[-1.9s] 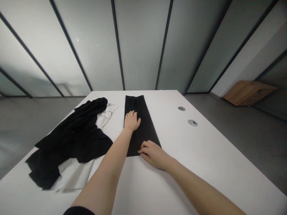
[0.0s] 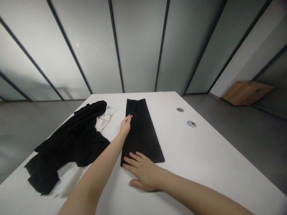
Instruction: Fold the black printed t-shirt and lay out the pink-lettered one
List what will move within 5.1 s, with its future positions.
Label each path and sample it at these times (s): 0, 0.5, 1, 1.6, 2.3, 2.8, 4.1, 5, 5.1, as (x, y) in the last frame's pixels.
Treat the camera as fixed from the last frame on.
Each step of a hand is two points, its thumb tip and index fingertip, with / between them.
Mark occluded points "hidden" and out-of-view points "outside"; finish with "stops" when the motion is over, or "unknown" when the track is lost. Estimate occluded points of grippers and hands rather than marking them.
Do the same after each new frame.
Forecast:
black trousers: (141, 131) (140, 132) (139, 134) (141, 136) (146, 153) (148, 158) (154, 160) (155, 159) (156, 158)
left hand: (130, 117)/(132, 117) (121, 116)/(130, 117) (133, 122)/(136, 123) (141, 131)/(135, 123) (148, 156)/(149, 139) (149, 168)/(154, 148) (150, 148)/(148, 138) (153, 150)/(148, 137) (154, 150)/(149, 137)
right hand: (128, 187)/(122, 167) (123, 157)/(120, 146) (129, 175)/(121, 175) (143, 148)/(141, 150) (148, 141)/(144, 141) (149, 137)/(147, 131) (153, 133)/(159, 126) (173, 118)/(176, 118) (177, 118)/(179, 118)

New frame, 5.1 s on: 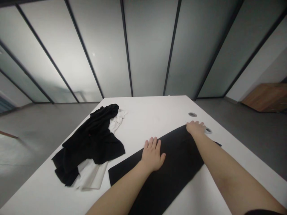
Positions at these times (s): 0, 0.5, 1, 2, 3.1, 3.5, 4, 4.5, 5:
black trousers: (168, 162) (167, 164) (169, 163) (149, 150) (146, 137) (145, 137) (145, 138) (146, 141) (148, 151)
left hand: (166, 154)/(160, 141) (165, 154)/(159, 140) (172, 165)/(171, 149) (153, 135)/(150, 128) (145, 150)/(143, 139) (148, 156)/(143, 140) (153, 169)/(152, 163) (149, 158)/(151, 152) (149, 156)/(151, 150)
right hand: (189, 123)/(192, 123) (163, 139)/(164, 132) (176, 128)/(184, 124) (159, 137)/(161, 129) (152, 157)/(149, 141) (155, 154)/(157, 140) (155, 160)/(150, 150) (156, 159)/(150, 151) (154, 158)/(150, 151)

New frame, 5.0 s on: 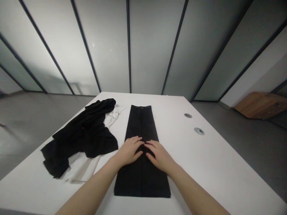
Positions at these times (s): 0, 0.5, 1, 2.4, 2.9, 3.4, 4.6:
black trousers: (142, 147) (144, 157) (145, 157) (146, 162) (147, 167) (147, 174) (145, 178)
left hand: (142, 152)/(145, 146) (143, 153)/(147, 149) (140, 149)/(141, 140) (139, 145)/(141, 142) (137, 142)/(139, 140) (138, 143)/(139, 143) (133, 141)/(130, 136)
right hand: (147, 154)/(143, 148) (149, 150)/(146, 150) (151, 148)/(146, 144) (153, 146)/(149, 143) (153, 145)/(151, 148) (156, 145)/(152, 145) (156, 144)/(157, 140)

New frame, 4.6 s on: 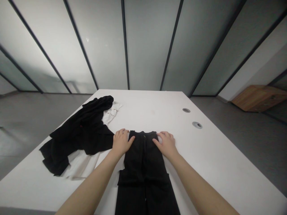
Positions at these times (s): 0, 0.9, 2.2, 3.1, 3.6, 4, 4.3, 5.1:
black trousers: (145, 172) (146, 172) (145, 162) (147, 171) (145, 175) (145, 176) (145, 176) (147, 166)
left hand: (132, 137)/(129, 132) (135, 136)/(134, 140) (138, 139)/(137, 134) (132, 139)/(134, 140) (130, 138)/(131, 133) (131, 139)/(130, 136) (132, 137)/(131, 139) (128, 127)/(129, 133)
right hand: (155, 139)/(156, 135) (158, 138)/(159, 142) (151, 142)/(147, 140) (160, 140)/(154, 138) (159, 139)/(157, 133) (159, 140)/(159, 139) (159, 141)/(160, 142) (166, 131)/(161, 135)

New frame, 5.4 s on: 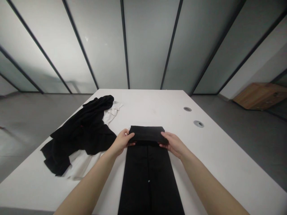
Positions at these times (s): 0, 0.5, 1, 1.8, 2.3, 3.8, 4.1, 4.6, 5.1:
black trousers: (148, 167) (148, 169) (149, 170) (149, 172) (150, 168) (148, 136) (149, 138) (147, 124) (147, 126)
left hand: (136, 132)/(130, 135) (136, 140)/(135, 137) (136, 136)/(137, 133) (138, 137)/(139, 137) (136, 134)/(137, 126) (138, 119)/(134, 114) (139, 137)/(139, 133) (137, 125)/(138, 123) (136, 136)/(135, 133)
right hand: (160, 132)/(164, 137) (160, 141)/(158, 138) unknown

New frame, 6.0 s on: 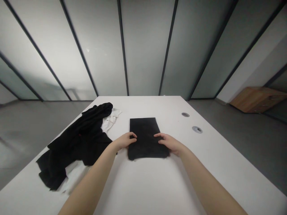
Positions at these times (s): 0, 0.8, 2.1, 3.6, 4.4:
black trousers: (146, 138) (146, 138) (146, 140) (148, 174) (147, 174)
left hand: (138, 140)/(138, 138) (136, 141)/(136, 136) (134, 137)/(133, 140) (144, 145)/(145, 139) (134, 137)/(133, 134)
right hand: (158, 142)/(154, 135) (158, 141)/(154, 134) (161, 136)/(160, 137) (147, 144)/(144, 142) (158, 137)/(154, 135)

